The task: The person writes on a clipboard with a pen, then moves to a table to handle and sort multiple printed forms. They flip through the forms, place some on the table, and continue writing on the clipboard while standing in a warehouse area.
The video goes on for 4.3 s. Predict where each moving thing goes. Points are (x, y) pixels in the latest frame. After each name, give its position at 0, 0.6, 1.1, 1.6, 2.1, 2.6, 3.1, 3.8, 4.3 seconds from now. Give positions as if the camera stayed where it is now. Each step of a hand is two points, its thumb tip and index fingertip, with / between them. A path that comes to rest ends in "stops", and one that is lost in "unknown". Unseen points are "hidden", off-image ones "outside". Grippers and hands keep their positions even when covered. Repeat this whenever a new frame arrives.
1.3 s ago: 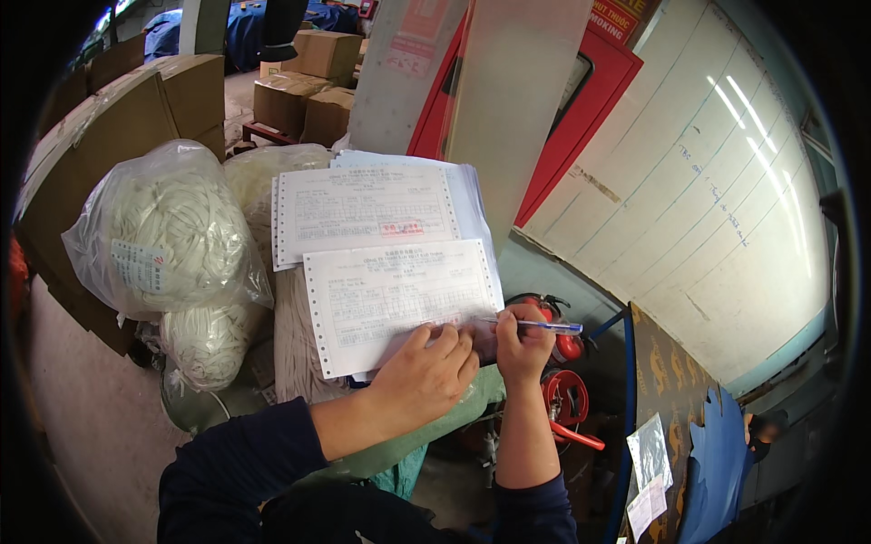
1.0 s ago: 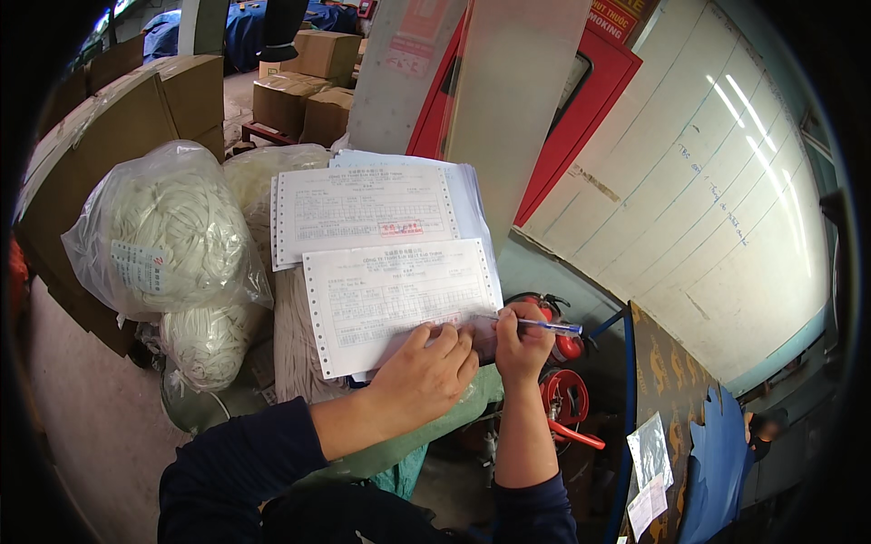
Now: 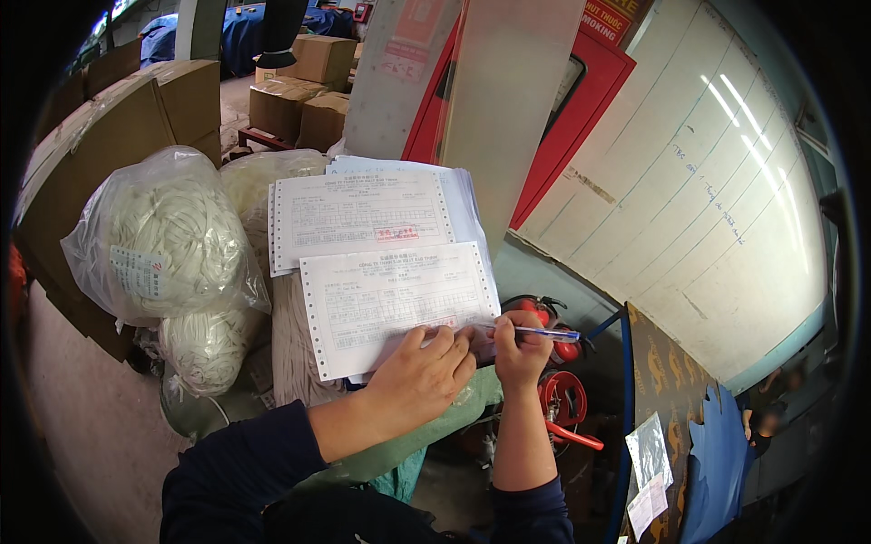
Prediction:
blue ballpoint pen: (533, 330) (534, 329) (538, 329) (536, 327) (525, 346) (559, 343) (603, 424) (615, 470) hidden
white printed form with perforated edges: (397, 307) (398, 307) (397, 308) (397, 307) (405, 300) (470, 289) (603, 322) (690, 384) hidden
left hand: (456, 376)/(461, 354) (454, 376)/(461, 354) (455, 376)/(461, 354) (455, 376)/(461, 354) (459, 380)/(473, 356) (306, 320)/(295, 318) (290, 287)/(284, 280) (394, 437)/(396, 422) (408, 514)/(409, 507)
right hand: (499, 318)/(499, 322) (499, 317)/(499, 322) (509, 316)/(504, 321) (509, 314)/(504, 319) (518, 314)/(531, 300) (537, 313)/(534, 315) (606, 383)/(601, 378) (629, 443)/(621, 435) (407, 521)/(405, 521)

